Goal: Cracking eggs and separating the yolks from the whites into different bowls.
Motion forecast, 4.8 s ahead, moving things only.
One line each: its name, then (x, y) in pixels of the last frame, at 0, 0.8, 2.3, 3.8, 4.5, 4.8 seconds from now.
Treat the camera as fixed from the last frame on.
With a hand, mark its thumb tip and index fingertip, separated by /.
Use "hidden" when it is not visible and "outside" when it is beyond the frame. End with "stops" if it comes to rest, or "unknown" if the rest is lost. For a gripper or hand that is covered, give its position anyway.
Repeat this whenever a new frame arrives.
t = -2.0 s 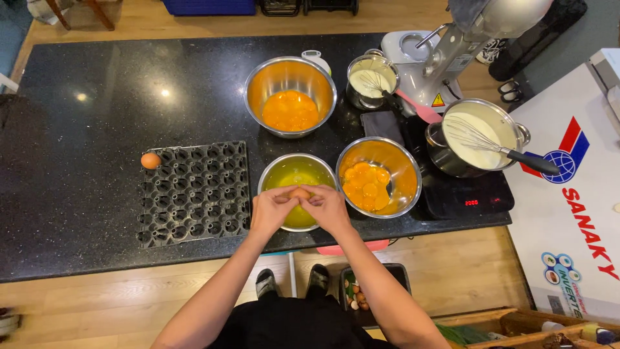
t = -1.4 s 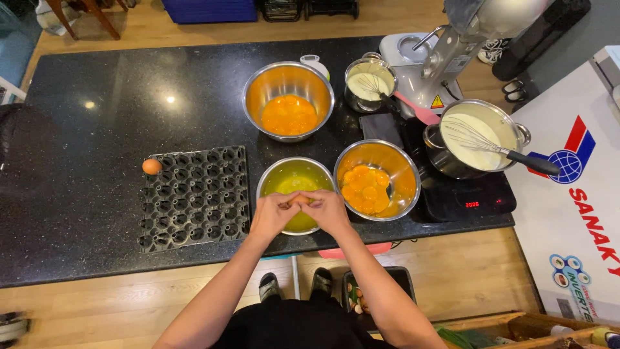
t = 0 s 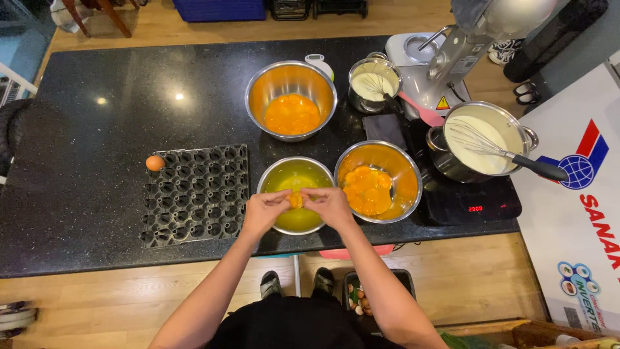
brown egg: (296, 200) (287, 187) (298, 181) (300, 179) (308, 171) (312, 170)
left hand: (288, 205)/(289, 191) (282, 195)/(280, 177) (287, 187)/(286, 172) (278, 183)/(282, 167) (286, 185)/(287, 168) (287, 182)/(285, 165)
right hand: (305, 204)/(303, 189) (325, 180)/(325, 164) (307, 181)/(309, 169) (310, 179)/(309, 170) (317, 171)/(315, 162) (322, 168)/(318, 160)

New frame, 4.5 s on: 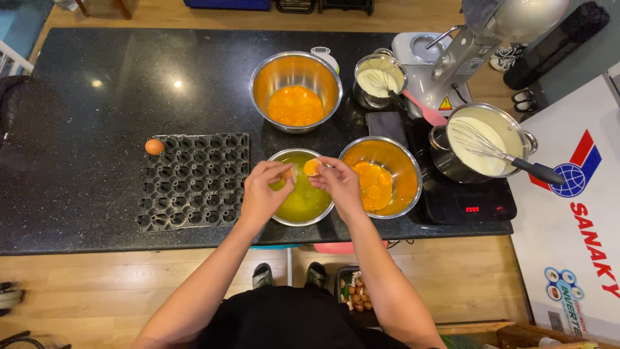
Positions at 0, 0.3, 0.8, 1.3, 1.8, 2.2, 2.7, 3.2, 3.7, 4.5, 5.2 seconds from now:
brown egg: (312, 168) (316, 167) (322, 170) (295, 181) (332, 175) (394, 253) hidden hidden hidden hidden hidden
brown egg: (154, 146) (154, 146) (154, 146) (154, 146) (154, 146) (154, 146) (151, 150) (296, 198) (312, 193) (297, 185) (297, 182)
left hand: (290, 181)/(291, 163) (291, 177)/(290, 160) (289, 181)/(287, 166) (290, 187)/(290, 172) (333, 185)/(334, 165) (252, 153)/(249, 144) (153, 151)/(142, 149) (294, 204)/(289, 187) (287, 202)/(281, 192) (295, 194)/(291, 180) (292, 186)/(289, 175)
right hand: (321, 168)/(319, 158) (326, 165)/(323, 157) (331, 168)/(326, 160) (360, 177)/(357, 174) (340, 175)/(339, 166) (403, 251)/(391, 245) (384, 243)/(392, 234) (293, 208)/(295, 185) (316, 204)/(310, 186) (297, 195)/(299, 177) (307, 189)/(308, 174)

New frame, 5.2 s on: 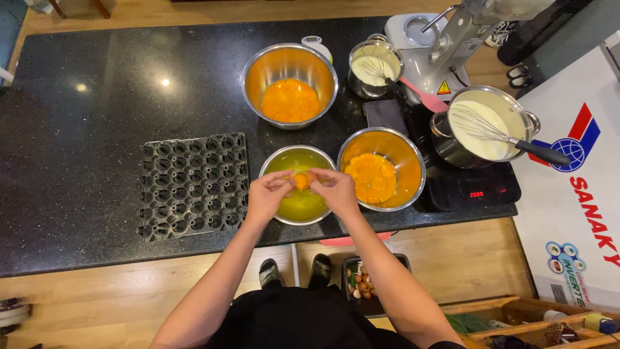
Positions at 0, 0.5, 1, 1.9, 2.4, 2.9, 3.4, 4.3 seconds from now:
brown egg: (301, 180) (303, 175) (309, 170) (301, 169) (300, 166) (292, 167) (301, 169) (316, 164)
left hand: (296, 184)/(291, 173) (295, 179)/(291, 163) (298, 163)/(300, 145) (288, 177)/(285, 163) (286, 174)/(283, 159) (286, 171)/(283, 157) (293, 175)/(291, 160) (283, 179)/(285, 165)
right hand: (311, 186)/(310, 171) (312, 180)/(310, 167) (314, 178)/(312, 164) (307, 175)/(310, 158) (306, 175)/(309, 153) (317, 170)/(314, 151) (312, 172)/(314, 159) (320, 174)/(322, 155)

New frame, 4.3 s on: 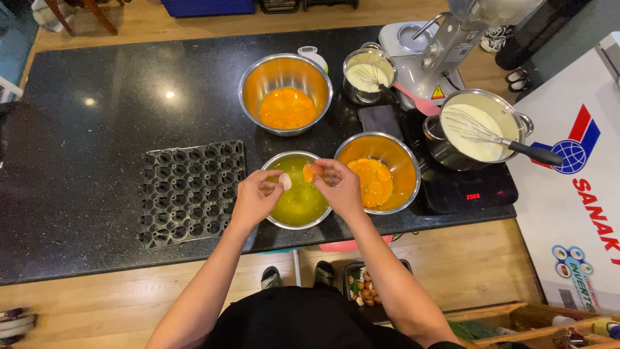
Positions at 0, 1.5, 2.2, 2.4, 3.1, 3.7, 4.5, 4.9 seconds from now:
brown egg: (310, 172) (295, 179) (292, 181) (293, 180) (285, 209) (273, 214) (340, 176) (398, 196)
left hand: (279, 187)/(281, 173) (282, 186)/(279, 171) (279, 187)/(279, 172) (277, 186)/(279, 172) (259, 192)/(259, 181) (252, 193)/(252, 181) (335, 180)/(336, 167) (393, 205)/(396, 182)
right hand: (316, 181)/(318, 163) (307, 185)/(311, 169) (305, 187)/(308, 171) (305, 187)/(307, 171) (292, 212)/(287, 198) (280, 216)/(274, 201) (368, 183)/(371, 168) (403, 201)/(399, 191)

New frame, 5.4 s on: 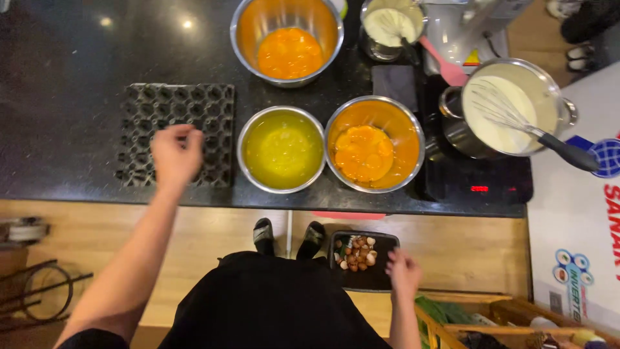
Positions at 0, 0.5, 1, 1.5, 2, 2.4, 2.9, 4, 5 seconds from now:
black plastic egg tray: (177, 135) (177, 135) (177, 134) (33, 158) outside outside (74, 110) (68, 59) (67, 159)
small steel bowl of egg whites: (281, 149) (271, 145) (278, 153) (239, 133) (150, 75) (158, 49) (151, 35) outside outside
left hand: (196, 135)/(190, 131) (120, 155)/(105, 168) (122, 147)/(126, 165) outside outside outside (19, 134)/(42, 155) (62, 89)/(84, 109) (111, 175)/(103, 182)
right hand: (398, 252)/(395, 252) (294, 173)/(291, 187) (307, 182)/(302, 188) (271, 166)/(263, 173) (184, 111)/(181, 117) (188, 87)/(187, 94) (188, 73)/(189, 84) outside outside

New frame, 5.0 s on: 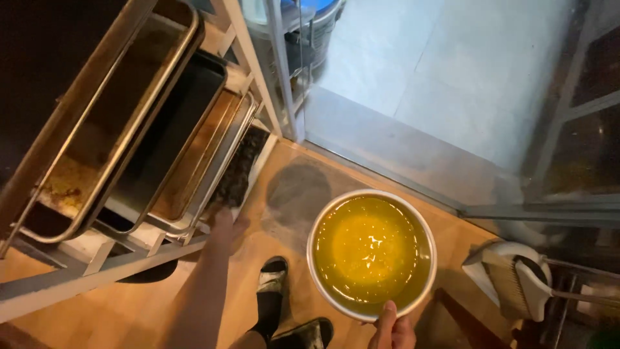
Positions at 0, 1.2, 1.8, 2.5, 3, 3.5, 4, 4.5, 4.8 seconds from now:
small steel bowl of egg whites: (372, 255) (304, 241) (295, 254) (267, 252) (274, 268) (292, 193) outside outside (321, 303)
sliding glass door: (426, 97) (371, 25) (428, 76) outside outside hidden hidden hidden hidden
left hand: (227, 217)/(218, 209) (142, 8)/outside (252, 131)/(214, 57) (341, 325)/(337, 215) outside/(267, 338) (215, 251)/(201, 213) (345, 315)/(347, 289) (304, 290)/(305, 271) (208, 283)/(208, 266)
right hand: (391, 311)/(391, 295) (335, 295)/(323, 294) (331, 299)/(319, 294) (306, 294)/(300, 293) (309, 310)/(298, 307) (307, 248)/(293, 243) outside outside outside

